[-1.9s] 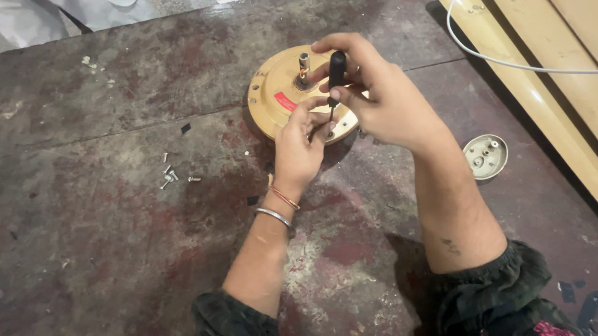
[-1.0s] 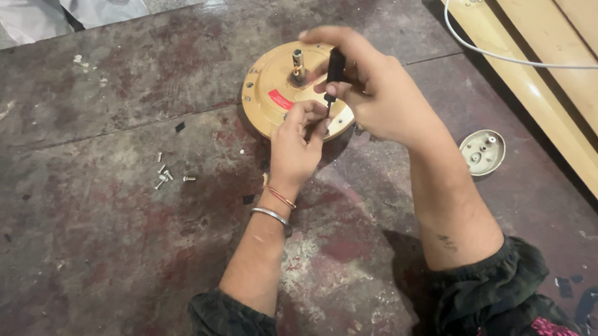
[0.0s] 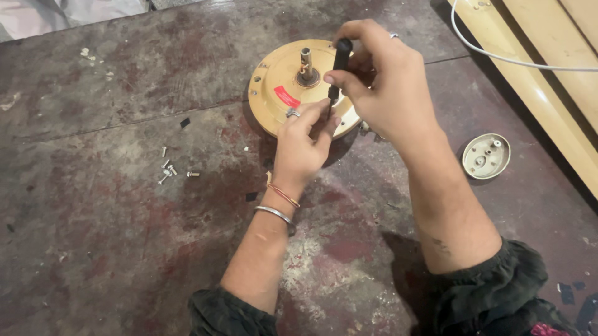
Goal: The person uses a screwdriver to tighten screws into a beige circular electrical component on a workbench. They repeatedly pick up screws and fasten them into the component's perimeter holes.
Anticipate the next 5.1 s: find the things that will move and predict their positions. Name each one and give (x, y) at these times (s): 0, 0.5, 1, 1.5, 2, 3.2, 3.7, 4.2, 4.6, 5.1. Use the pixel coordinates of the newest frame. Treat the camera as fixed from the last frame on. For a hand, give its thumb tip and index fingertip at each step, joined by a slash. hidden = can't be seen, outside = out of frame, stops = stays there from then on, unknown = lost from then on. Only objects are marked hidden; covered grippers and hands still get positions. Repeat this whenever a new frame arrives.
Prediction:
black-handled screwdriver: (338, 75) (339, 78) (343, 78) (348, 85) (346, 79) (335, 82) (348, 85) (339, 81) stops
right hand: (332, 78)/(341, 37) (335, 87)/(319, 39) (325, 86)/(333, 47) (335, 83)/(326, 44) (320, 85)/(324, 45) (335, 84)/(331, 49) (326, 94)/(321, 48) (324, 84)/(340, 51) (326, 90)/(319, 46) (317, 82)/(339, 47)

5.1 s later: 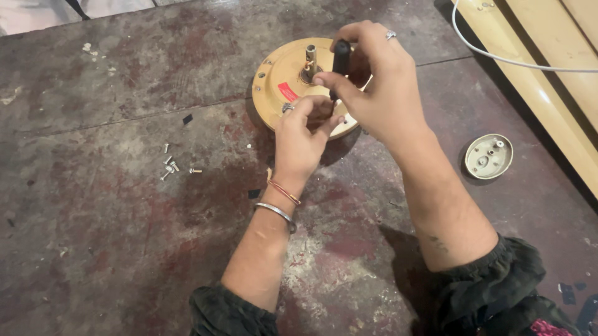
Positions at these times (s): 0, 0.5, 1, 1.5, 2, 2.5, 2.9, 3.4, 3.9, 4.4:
black-handled screwdriver: (339, 73) (340, 75) (337, 75) (328, 73) (355, 50) (352, 158) (353, 158) (357, 163) (358, 162) (349, 158)
beige circular fan motor housing: (310, 88) (310, 88) (310, 88) (310, 88) (297, 84) (331, 81) (346, 82) (342, 80) (314, 72) (314, 72)
small silver screw: (329, 130) (329, 130) (329, 129) (329, 128) (318, 119) (309, 111) (303, 105) stops
left hand: (338, 118)/(329, 104) (333, 115)/(336, 98) (330, 116)/(337, 101) (328, 115)/(335, 101) (347, 138)/(344, 116) (327, 132)/(328, 122) (270, 153)/(262, 122) (192, 150)/(180, 122) (181, 150)/(167, 118) (168, 139)/(173, 129)
right hand: (319, 78)/(341, 42) (334, 75)/(341, 36) (334, 81)/(325, 39) (333, 84)/(322, 39) (338, 59)/(356, 47) (356, 162)/(348, 112) (357, 166)/(343, 116) (360, 170)/(352, 120) (355, 170)/(357, 121) (347, 163)/(347, 118)

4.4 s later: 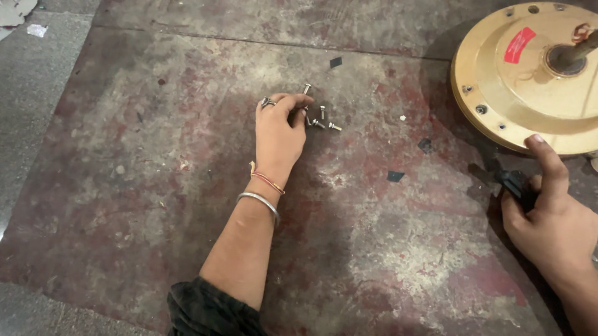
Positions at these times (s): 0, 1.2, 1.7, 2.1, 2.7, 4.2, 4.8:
black-handled screwdriver: (520, 191) (513, 185) (517, 184) (516, 185) (538, 174) outside outside
beige circular fan motor housing: (542, 77) (542, 77) (542, 77) (542, 77) (565, 74) outside outside
small silver screw: hidden hidden (363, 136) (457, 209) (476, 215) outside (574, 166)
left hand: (300, 113)/(308, 102) (297, 131)/(306, 112) (352, 139)/(355, 124) (432, 200)/(441, 169) (453, 215)/(454, 191) (572, 163)/(584, 157) (546, 166)/(568, 156)
right hand: (510, 193)/(543, 140) (503, 189)/(530, 134) (506, 190)/(536, 135) (505, 189)/(537, 131) (524, 173)/(565, 124) (588, 169)/(589, 148) (593, 165)/(594, 150)

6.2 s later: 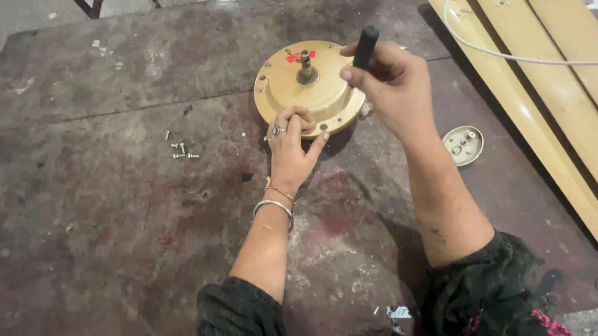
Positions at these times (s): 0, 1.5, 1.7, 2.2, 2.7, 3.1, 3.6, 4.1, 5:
black-handled screwdriver: (361, 58) (340, 75) (343, 79) (332, 88) (334, 80) (328, 76) (327, 72) (331, 76) (337, 75)
left hand: (325, 134)/(311, 128) (331, 140)/(317, 127) (331, 139)/(318, 126) (338, 129)/(322, 111) (335, 109)/(321, 111) (328, 109)/(325, 102) (331, 110)/(320, 95) (330, 112)/(321, 105) (331, 115)/(325, 101)
right hand: (347, 72)/(350, 54) (329, 77)/(339, 32) (347, 64)/(345, 39) (330, 63)/(335, 47) (323, 68)/(332, 47) (332, 76)/(324, 33) (325, 76)/(331, 42) (325, 75)/(331, 39) (327, 78)/(346, 43)

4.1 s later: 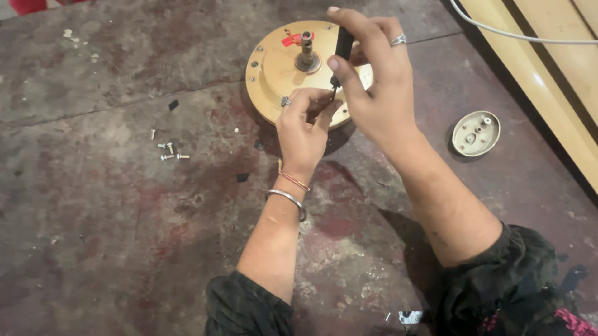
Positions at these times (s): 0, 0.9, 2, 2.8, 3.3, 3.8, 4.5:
right hand: (333, 61)/(341, 19) (336, 65)/(357, 23) (327, 64)/(346, 23) (331, 75)/(349, 22) (344, 68)/(336, 15) (327, 75)/(342, 27) (342, 68)/(345, 25)

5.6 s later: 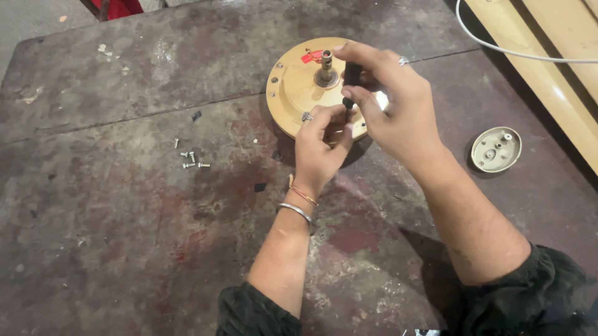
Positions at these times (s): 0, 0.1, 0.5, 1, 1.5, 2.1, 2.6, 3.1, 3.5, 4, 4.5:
black-handled screwdriver: (351, 84) (354, 85) (356, 84) (353, 88) (359, 85) (362, 87) (357, 81) (360, 82) (366, 86) (351, 81) (361, 83)
right hand: (356, 91)/(346, 52) (348, 94)/(352, 53) (341, 94)/(355, 56) (360, 89)/(345, 52) (345, 93)/(359, 57) (359, 89)/(350, 47) (353, 83)/(351, 40) (362, 82)/(364, 45) (352, 85)/(378, 58) (352, 88)/(358, 41) (353, 87)/(354, 54)

